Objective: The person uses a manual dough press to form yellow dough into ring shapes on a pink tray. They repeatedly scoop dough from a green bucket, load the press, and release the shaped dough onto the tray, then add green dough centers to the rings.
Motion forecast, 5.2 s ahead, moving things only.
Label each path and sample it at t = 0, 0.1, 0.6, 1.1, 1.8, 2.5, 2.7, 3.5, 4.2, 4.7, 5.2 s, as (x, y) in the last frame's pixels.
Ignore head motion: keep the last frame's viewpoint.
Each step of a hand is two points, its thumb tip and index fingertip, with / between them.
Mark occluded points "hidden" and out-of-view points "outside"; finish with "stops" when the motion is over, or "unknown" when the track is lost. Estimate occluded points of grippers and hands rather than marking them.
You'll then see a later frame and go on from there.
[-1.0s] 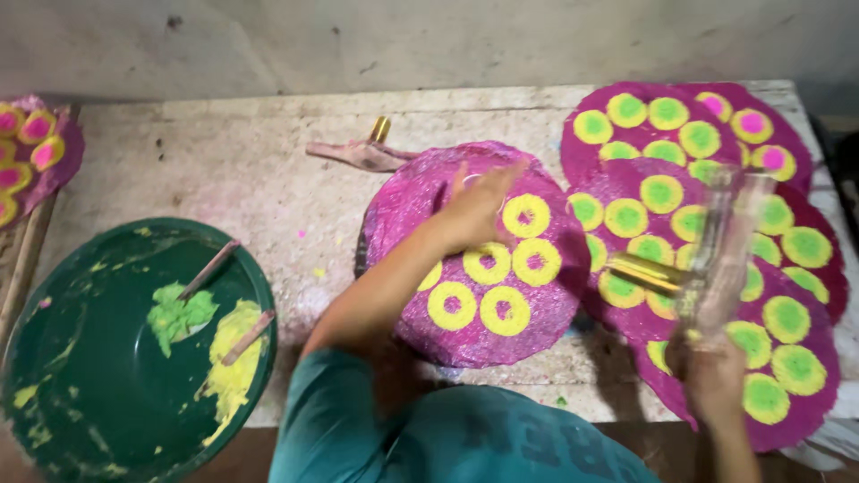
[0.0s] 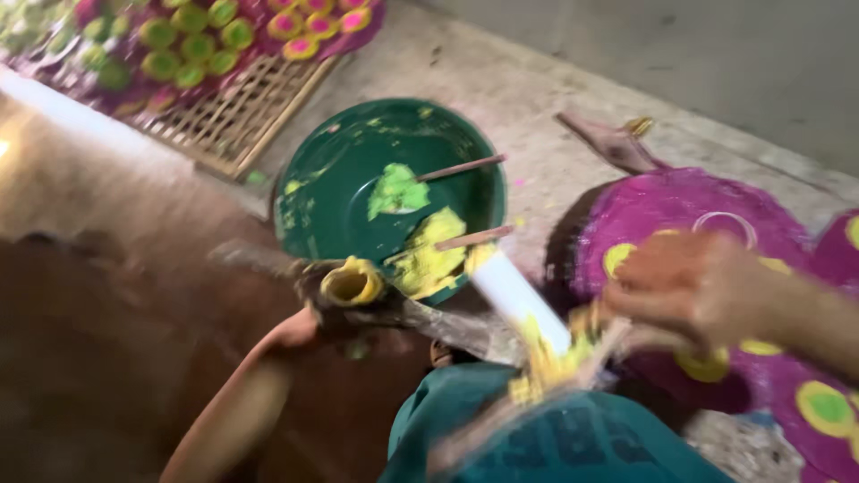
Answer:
wooden press base with brass barrel: (354, 293) (355, 313) (320, 274) (357, 279) (359, 278) (334, 246) (364, 255) (374, 252) (328, 237) (382, 249) (347, 219)
wooden press handle with white plunger: (544, 349) (484, 278) (334, 208) (365, 218) (360, 220) (329, 189) (398, 190) (411, 192) (360, 179) (422, 194) (357, 141)
wooden spatula coated in yellow dough: (470, 240) (470, 240) (441, 239) (458, 231) (464, 239) (484, 249) (468, 226) (415, 238) (457, 217) (421, 230) (425, 237)
scoop of yellow dough: (429, 255) (429, 255) (428, 266) (431, 263) (430, 260) (425, 254) (405, 238) (393, 234) (353, 221) (397, 233) (372, 206)
left hand: (354, 325)/(375, 300) (349, 316)/(370, 292) (319, 249)/(325, 224) (328, 247)/(343, 220) (353, 243)/(336, 231) (353, 227)/(324, 208) (388, 249)/(357, 199) (394, 252)/(372, 195) (376, 233)/(358, 198) (401, 250)/(391, 203) (371, 193)/(323, 156)
right hand: (610, 346)/(601, 306) (551, 228)/(537, 224) (453, 240)/(449, 236) (462, 231)/(456, 224) (489, 250)/(459, 237) (515, 257)/(482, 236) (501, 226)/(467, 209) (441, 248)/(419, 229) (529, 238)/(486, 210) (437, 249)/(417, 228) (437, 253)/(423, 224)

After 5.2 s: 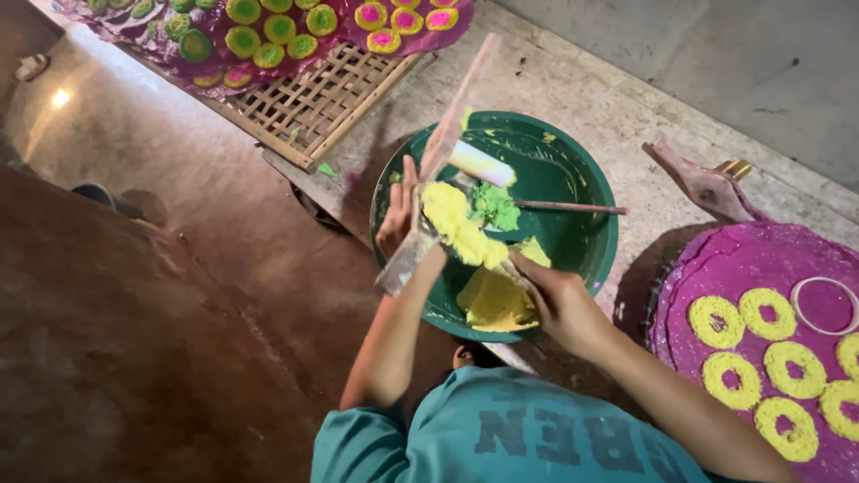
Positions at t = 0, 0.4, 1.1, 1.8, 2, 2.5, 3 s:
wooden press base with brass barrel: (429, 231) (440, 218) (596, 337) (775, 393) outside (849, 395) (687, 376)
wooden press handle with white plunger: (454, 150) (456, 142) (774, 352) (837, 458) outside outside (767, 390)
wooden spatula coated in yellow dough: (499, 258) (505, 245) (476, 277) stops
round pink tray with yellow rings: (778, 352) (778, 352) (778, 352) (778, 352) (761, 324) (738, 320) (858, 336)
scoop of yellow dough: (454, 219) (464, 213) (597, 333) hidden hidden hidden hidden
left hand: (458, 206)/(416, 161) (457, 211)/(437, 170) (618, 389)/(640, 347) (769, 418)/(817, 397) (741, 230)/(755, 193) (619, 298)/(611, 277) (717, 228)/(837, 239)
right hand: (521, 282)/(511, 249) (539, 271)/(522, 243) (839, 342)/(768, 243) outside/(811, 463) outside outside/(833, 473) (842, 457)/(740, 430)

